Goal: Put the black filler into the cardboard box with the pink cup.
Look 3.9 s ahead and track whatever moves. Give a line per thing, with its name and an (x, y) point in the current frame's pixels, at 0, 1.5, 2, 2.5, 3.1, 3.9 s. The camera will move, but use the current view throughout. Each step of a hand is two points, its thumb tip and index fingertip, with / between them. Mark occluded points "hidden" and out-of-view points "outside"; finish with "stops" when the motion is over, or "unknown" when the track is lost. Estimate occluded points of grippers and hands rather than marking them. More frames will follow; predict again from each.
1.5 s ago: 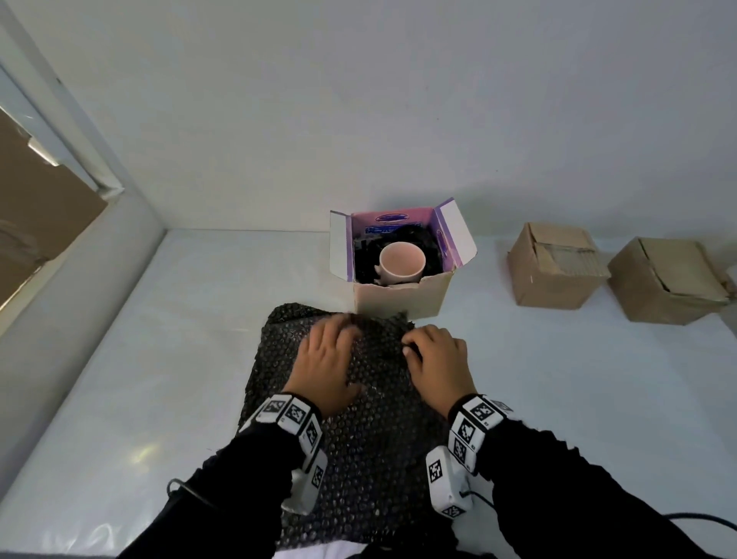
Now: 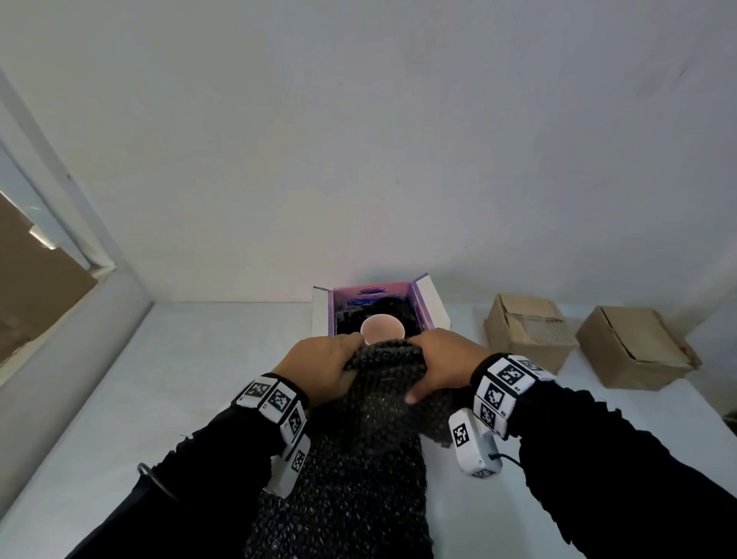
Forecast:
small black bubble wrap sheet: (385, 390) (350, 311) (349, 307) (359, 297) (353, 299) (348, 297)
left hand: (368, 369)/(360, 353) (357, 355)/(341, 354) (326, 353)/(333, 338) (341, 350)/(328, 345) (328, 355)/(328, 351) (345, 341)/(346, 316)
right hand: (405, 400)/(399, 367) (366, 306)/(351, 305) (366, 323)/(360, 317) (365, 330)/(352, 332) (366, 342)/(348, 328) (375, 322)/(360, 317)

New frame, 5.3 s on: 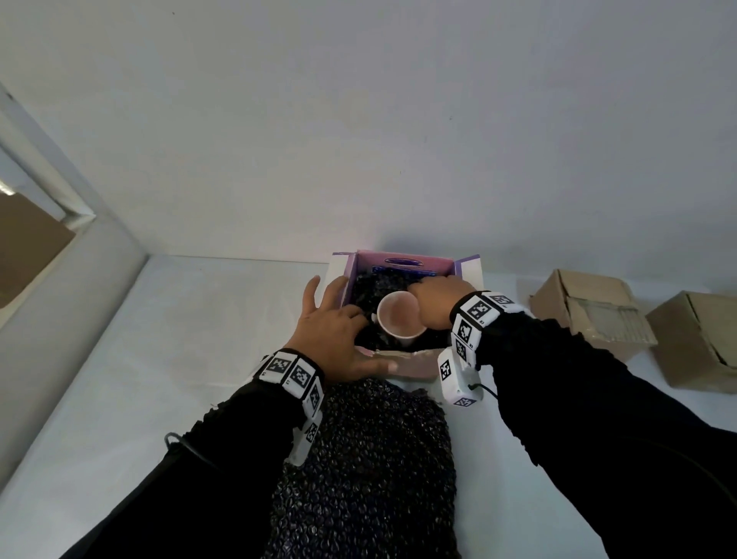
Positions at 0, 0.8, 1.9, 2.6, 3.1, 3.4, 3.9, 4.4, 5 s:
large black bubble wrap sheet: (366, 467) (366, 467) (366, 467) (366, 467) (366, 467) (362, 486) (363, 478) (370, 391) (385, 263)
cardboard box with pink-purple lining: (402, 319) (405, 343) stops
left hand: (394, 368)/(365, 329) (370, 342)/(366, 341) (366, 323)/(362, 318) (407, 358)/(376, 348) (385, 389)/(390, 354) (370, 445)/(372, 433) (345, 476)/(350, 376) (348, 386)/(344, 356) (359, 260)/(361, 246)
right hand: (421, 306)/(416, 301) (405, 370)/(395, 353) (403, 307)/(397, 290) (425, 296)/(420, 292) (423, 352)/(420, 348) (397, 441)/(397, 406) (405, 445)/(397, 425) (424, 338)/(427, 324) (478, 273)/(495, 250)

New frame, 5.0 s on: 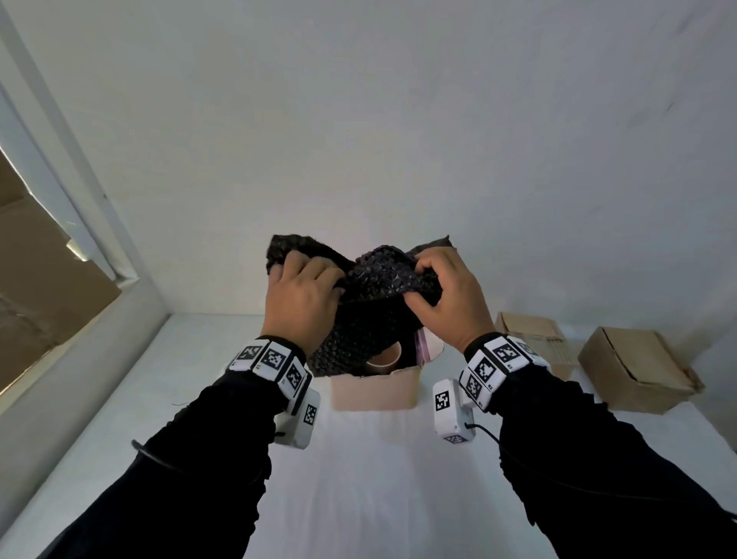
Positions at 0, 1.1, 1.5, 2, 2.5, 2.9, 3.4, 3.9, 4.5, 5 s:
large black bubble wrap sheet: (360, 302) (374, 333) (387, 301) (374, 324) (372, 326) (373, 326) (373, 334) (373, 336) (373, 344) (374, 354)
left hand: (337, 287)/(338, 279) (343, 328)/(344, 309) (362, 329)/(353, 304) (346, 356)/(351, 341) (366, 364)/(356, 369) (367, 371)/(357, 365) (362, 383)/(360, 378) (349, 332)/(337, 304) (350, 339)/(353, 332) (345, 348)/(355, 328)
right hand: (411, 291)/(420, 276) (401, 330)/(405, 316) (407, 331)/(414, 316) (428, 345)/(416, 326) (397, 367)/(399, 362) (380, 368)/(389, 361) (368, 369)/(399, 385) (404, 329)/(423, 318) (387, 339)/(392, 323) (395, 339)/(390, 318)

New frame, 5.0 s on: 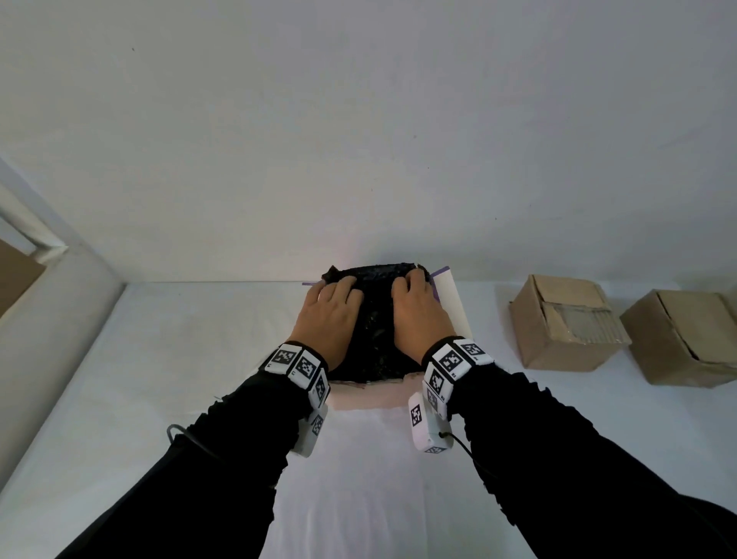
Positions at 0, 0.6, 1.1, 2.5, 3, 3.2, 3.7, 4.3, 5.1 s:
large black bubble wrap sheet: (375, 322) (369, 332) (376, 338) (375, 332) (373, 333) (370, 330) (362, 330) (357, 331) (370, 334)
cardboard box with pink-purple lining: (380, 355) (380, 355) (380, 355) (380, 355) (380, 355) (380, 355) (380, 355) (382, 340) (379, 339)
left hand: (342, 334)/(353, 306) (346, 337)/(348, 319) (351, 332)/(363, 300) (362, 395)/(348, 384) (356, 356)/(341, 360) (344, 363)/(333, 324) (337, 353)/(336, 340) (327, 339)/(321, 345) (335, 385)/(323, 381)
right hand: (404, 320)/(398, 293) (390, 327)/(387, 308) (401, 333)/(408, 310) (390, 382)/(386, 381) (403, 337)/(401, 333) (387, 335)/(405, 314) (379, 318)/(397, 303) (377, 324)/(371, 298) (343, 338)/(336, 339)

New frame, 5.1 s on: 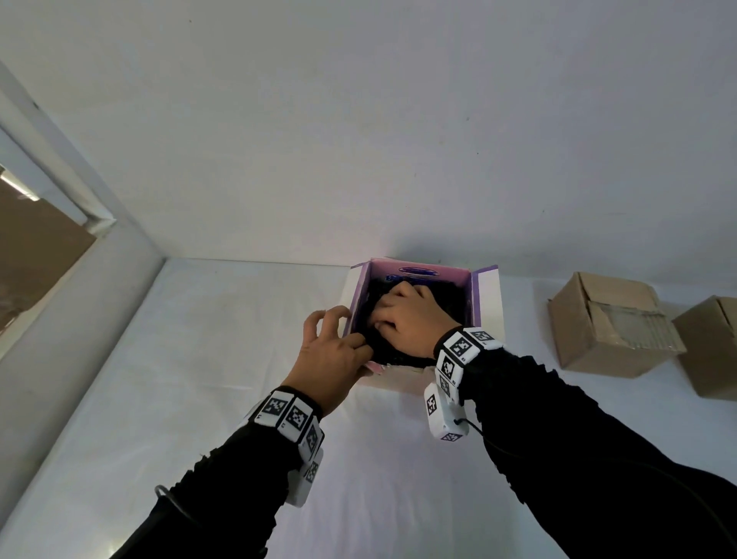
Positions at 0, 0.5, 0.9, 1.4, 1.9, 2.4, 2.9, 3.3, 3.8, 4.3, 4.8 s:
large black bubble wrap sheet: (405, 323) (395, 315) (413, 318) (419, 333) (417, 332) (416, 337) (418, 341) (430, 357) stops
cardboard box with pink-purple lining: (415, 328) (415, 331) (413, 333) (422, 353) (421, 351) (421, 351) (421, 351) (422, 359) (422, 350) (420, 350) (433, 369)
left hand: (367, 371)/(356, 366) (371, 375)/(366, 363) (366, 376)/(371, 373) (372, 400)/(376, 396) (405, 358)/(410, 310) (405, 369)/(411, 317) (411, 348)/(420, 300) (355, 303)/(353, 298) (368, 342)/(372, 326) (370, 351)/(371, 332) (377, 366)/(370, 356)
right hand: (378, 325)/(370, 325) (386, 335)/(384, 330) (427, 373)/(423, 368) (425, 380)/(461, 368) (427, 350)/(438, 303) (426, 355)/(433, 312) (432, 329)/(447, 306) (501, 302)/(488, 318) (472, 294)/(477, 288) (467, 286)/(462, 285) (496, 301)/(479, 296)

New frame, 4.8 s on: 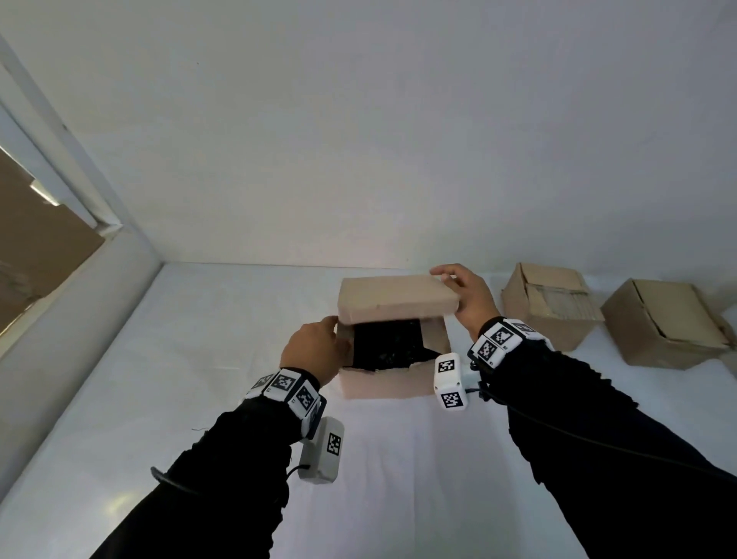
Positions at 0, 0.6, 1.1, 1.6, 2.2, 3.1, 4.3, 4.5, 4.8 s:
left hand: (346, 334)/(341, 328) (382, 366)/(367, 374) (382, 364)/(383, 370) (383, 373)/(385, 362) (393, 356)/(387, 356) (395, 355)/(391, 349) (387, 384)/(395, 373) (378, 377)/(382, 359) (374, 376)/(384, 366)
right hand: (444, 279)/(431, 276) (448, 290)/(439, 292) (446, 286)/(436, 288) (449, 288)/(447, 292) (448, 296)/(444, 301) (450, 284)/(448, 285) (449, 330)/(448, 328) (447, 335)/(446, 332) (428, 355)/(433, 342)

